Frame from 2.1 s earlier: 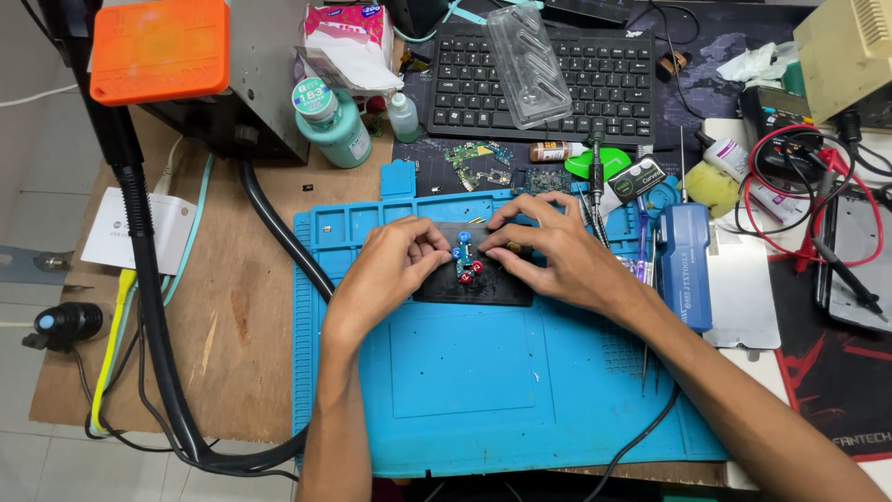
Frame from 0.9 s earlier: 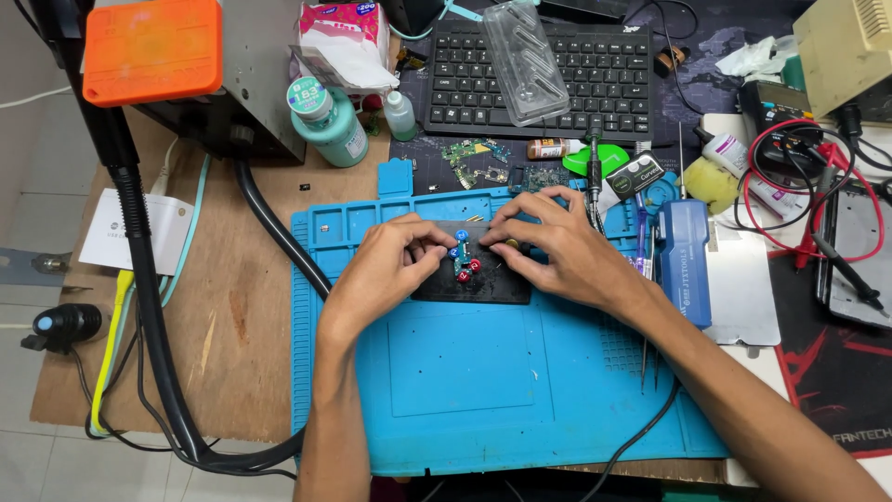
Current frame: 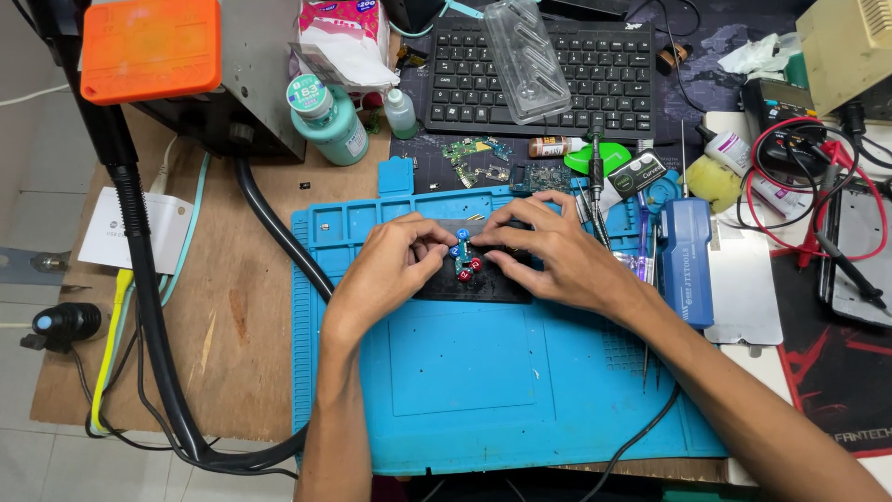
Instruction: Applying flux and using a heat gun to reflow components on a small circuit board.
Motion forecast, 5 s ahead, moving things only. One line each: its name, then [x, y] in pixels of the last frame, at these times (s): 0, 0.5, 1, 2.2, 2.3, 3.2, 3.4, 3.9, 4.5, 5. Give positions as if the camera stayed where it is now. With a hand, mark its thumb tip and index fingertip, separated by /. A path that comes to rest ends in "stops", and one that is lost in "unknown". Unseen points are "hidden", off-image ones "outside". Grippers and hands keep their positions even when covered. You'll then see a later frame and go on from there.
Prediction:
left hand: [442, 250]/[455, 246] [440, 251]/[455, 243] [439, 252]/[461, 221] stops
right hand: [489, 257]/[480, 249] [489, 257]/[477, 244] [489, 257]/[479, 244] [488, 242]/[498, 230] [487, 238]/[492, 231] [482, 242]/[485, 236] [483, 247]/[482, 237] [484, 248]/[480, 234] [479, 245]/[478, 236] [493, 235]/[492, 227]

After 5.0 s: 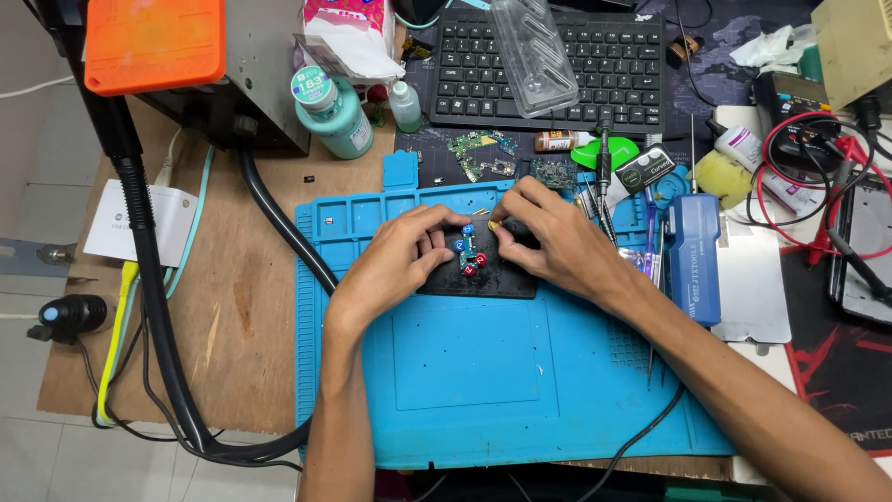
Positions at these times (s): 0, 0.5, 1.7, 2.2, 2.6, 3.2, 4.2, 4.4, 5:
left hand: [449, 253]/[469, 221] [472, 291]/[476, 219] [474, 283]/[477, 220] [469, 285]/[474, 227] [469, 283]/[473, 225] [473, 279]/[472, 223] [475, 280]/[473, 218] [476, 280]/[471, 220] [467, 281]/[470, 221]
right hand: [498, 230]/[497, 222] [486, 265]/[491, 251] [484, 264]/[491, 255] [485, 264]/[493, 253] [485, 264]/[492, 253] [483, 263]/[490, 246] stops

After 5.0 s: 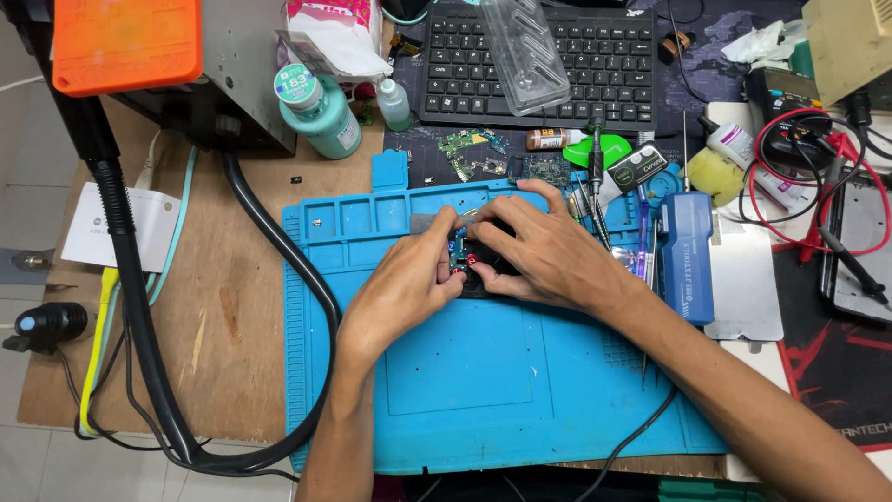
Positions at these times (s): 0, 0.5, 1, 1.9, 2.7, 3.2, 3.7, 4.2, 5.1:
small circuit board: [460, 250] [461, 249] [460, 249] [461, 249] [462, 250] [463, 249] [463, 251] [463, 251] [489, 252]
blue magnetic knob: [452, 247] hidden hidden hidden hidden hidden hidden hidden [479, 248]
blue magnetic knob: [460, 233] [460, 234] [460, 233] [461, 233] [461, 233] [462, 232] [462, 234] [462, 234] [491, 232]
red magnetic knob: [471, 258] [471, 257] [471, 256] [472, 256] [472, 260] [473, 258] [473, 260] [474, 259] [498, 263]
red magnetic knob: [457, 271] [456, 271] [456, 272] [460, 270] hidden hidden hidden hidden [485, 273]
left hand: [459, 282]/[462, 221] [457, 282]/[463, 224] [452, 283]/[461, 218] [456, 285]/[465, 223] [462, 285]/[464, 224] [463, 285]/[465, 225] [460, 282]/[466, 228] [462, 283]/[464, 225] [445, 231]/[430, 191]
right hand: [472, 264]/[480, 242] [471, 264]/[479, 242] [473, 264]/[479, 240] [472, 260]/[482, 242] [483, 257]/[492, 256] [479, 257]/[489, 253] [478, 258]/[488, 254] [478, 256]/[492, 227] [493, 298]/[489, 213]

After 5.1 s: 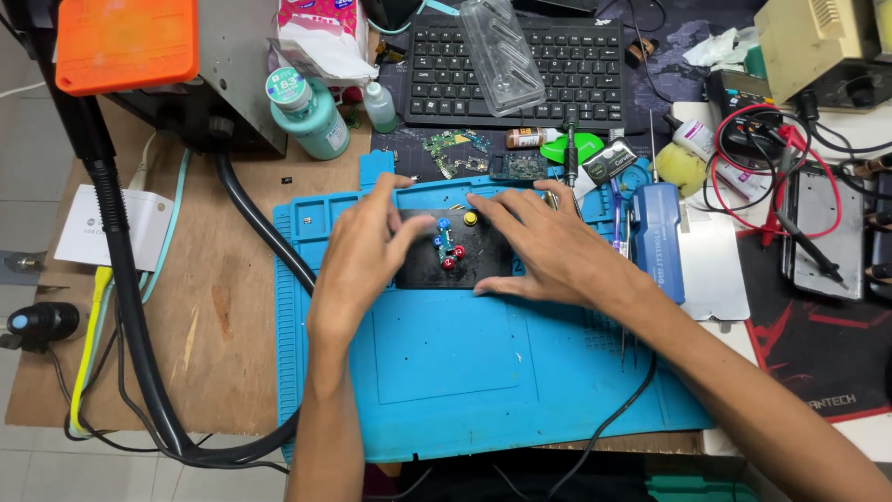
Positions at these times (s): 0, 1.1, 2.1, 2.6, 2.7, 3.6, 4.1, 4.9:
black magnetic holder plate: [454, 252] [479, 253] [485, 249] [476, 244] stops
small amber flux bottle: [530, 138] [530, 138] [576, 170] [527, 237] [526, 237] [520, 236] stops
left hand: [429, 222]/[414, 185] [456, 198]/[454, 202] [467, 197]/[479, 190] [430, 183]/[448, 178] [433, 182]/[452, 178] [444, 183]/[462, 181] stops
right hand: [476, 287]/[470, 205] [545, 197]/[546, 189] [583, 174]/[574, 150] [526, 248]/[521, 218] [523, 249]/[520, 219] [517, 247]/[515, 222] stops

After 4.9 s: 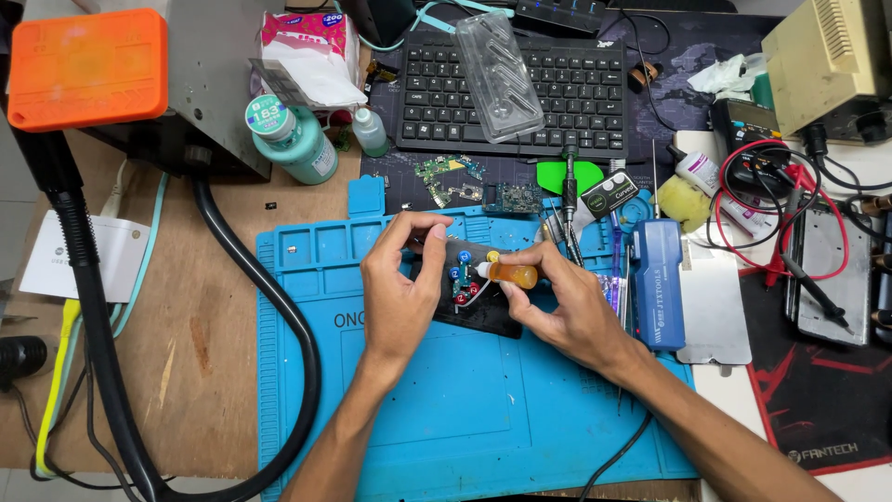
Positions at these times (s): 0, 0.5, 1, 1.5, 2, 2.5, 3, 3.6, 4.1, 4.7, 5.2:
black magnetic holder plate: [468, 283] [468, 283] [468, 283] [469, 284] [468, 287] [466, 292] [464, 296] [477, 297] [483, 296] [479, 297] [466, 301]
small amber flux bottle: [510, 275] [510, 278] [508, 283] [512, 282] [525, 266] [513, 168] [507, 159] stops
black metal tweezers: hidden hidden hidden hidden hidden hidden hidden hidden [576, 243] [604, 246] [532, 239]
left hand: [438, 225]/[455, 221] [436, 225]/[455, 221] [437, 224]/[454, 223] [437, 225]/[454, 222] [444, 229]/[460, 228] [434, 225]/[448, 224] [426, 226]/[443, 225] [510, 269]/[490, 286] [507, 264]/[488, 286] [505, 258]/[492, 287] [444, 237]/[433, 268]
right hand: [507, 288]/[506, 259] [507, 292]/[504, 262] [505, 297]/[502, 266] [509, 295]/[506, 267] [523, 280]/[537, 253] [506, 190]/[522, 165] [526, 184]/[528, 146] [563, 259]/[566, 247] [585, 260]/[582, 247] [616, 267]/[615, 247] [558, 263]/[553, 267]

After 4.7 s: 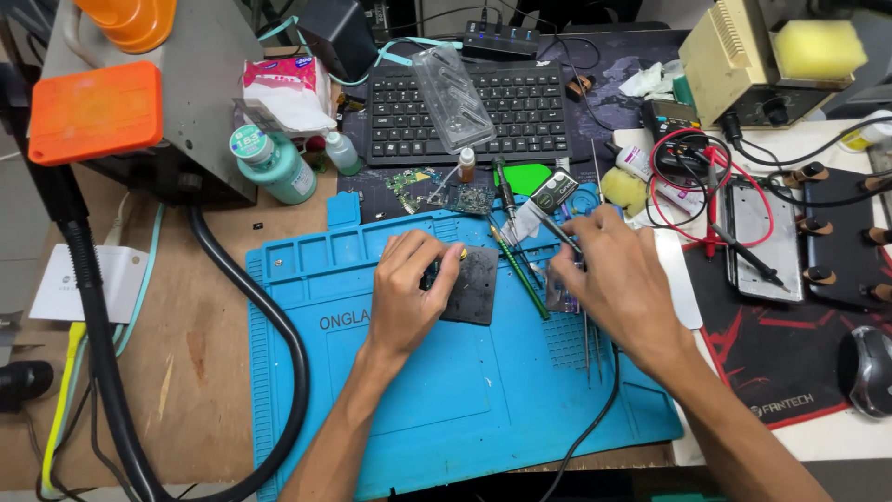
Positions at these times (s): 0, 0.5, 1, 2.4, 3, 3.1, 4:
black magnetic holder plate: [446, 283] [401, 296] [375, 300] [365, 304] stops
black metal tweezers: [555, 230] [486, 226] [377, 227] [347, 231] [349, 232] [345, 234] [353, 249]
left hand: [461, 242]/[453, 270] [403, 225]/[399, 256] [300, 249]/[297, 251] [256, 209]/[226, 195] [267, 239]/[264, 229] [274, 251]/[270, 249] [290, 261]/[286, 262]
right hand: [566, 248]/[565, 231] [508, 243]/[508, 250] [379, 239]/[384, 228] [353, 239]/[358, 233] [354, 242]/[358, 235] [352, 244]/[357, 238] [360, 254]/[358, 248]

